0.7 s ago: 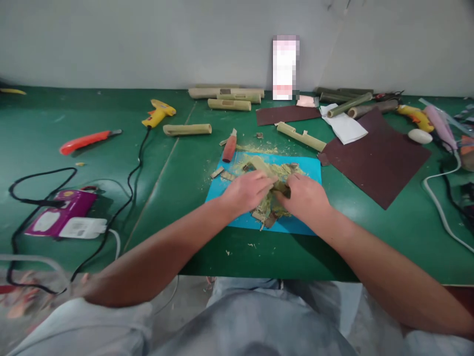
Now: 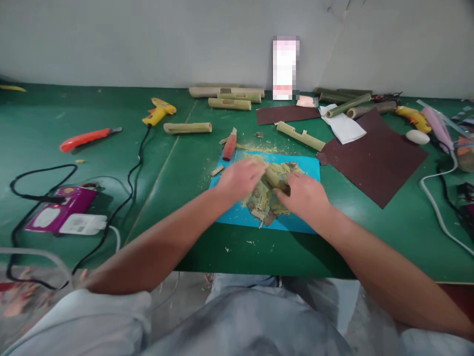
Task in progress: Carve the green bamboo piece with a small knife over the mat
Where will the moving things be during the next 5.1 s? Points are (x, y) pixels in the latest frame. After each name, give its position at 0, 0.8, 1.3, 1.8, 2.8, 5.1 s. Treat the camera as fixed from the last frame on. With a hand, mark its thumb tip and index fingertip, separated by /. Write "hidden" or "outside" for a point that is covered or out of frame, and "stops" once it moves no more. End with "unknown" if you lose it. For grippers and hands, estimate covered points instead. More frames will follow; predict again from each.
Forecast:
small thin scraping tool: hidden hidden (250, 160) (259, 169) hidden hidden
left hand: (266, 175)/(272, 172) (265, 175)/(271, 170) (254, 159)/(258, 156) (261, 169)/(265, 166) (268, 177)/(273, 175) (259, 170)/(263, 166)

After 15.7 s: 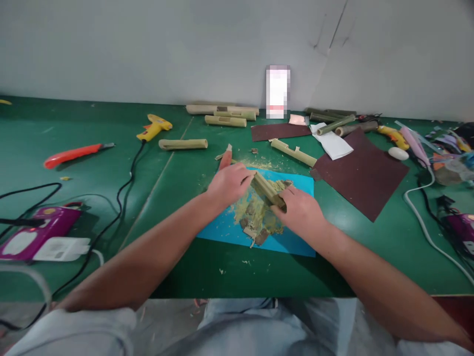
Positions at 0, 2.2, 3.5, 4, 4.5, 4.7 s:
right hand: (276, 206)/(280, 203) (279, 205)/(282, 202) (279, 205)/(283, 205) (288, 206)/(290, 202) (276, 198)/(279, 191) (273, 194)/(277, 192)

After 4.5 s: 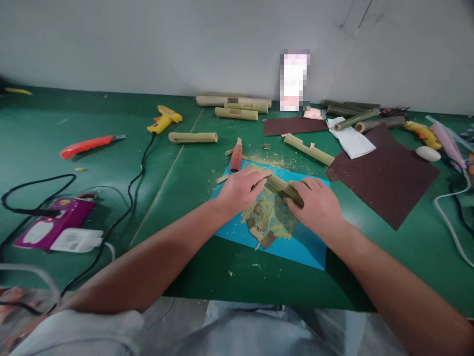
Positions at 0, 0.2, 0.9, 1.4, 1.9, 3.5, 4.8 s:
right hand: (289, 197)/(292, 190) (286, 193)/(290, 191) (286, 186)/(292, 191) (283, 187)/(292, 191) (283, 189)/(291, 190) (283, 188)/(291, 191) (287, 196)/(294, 199)

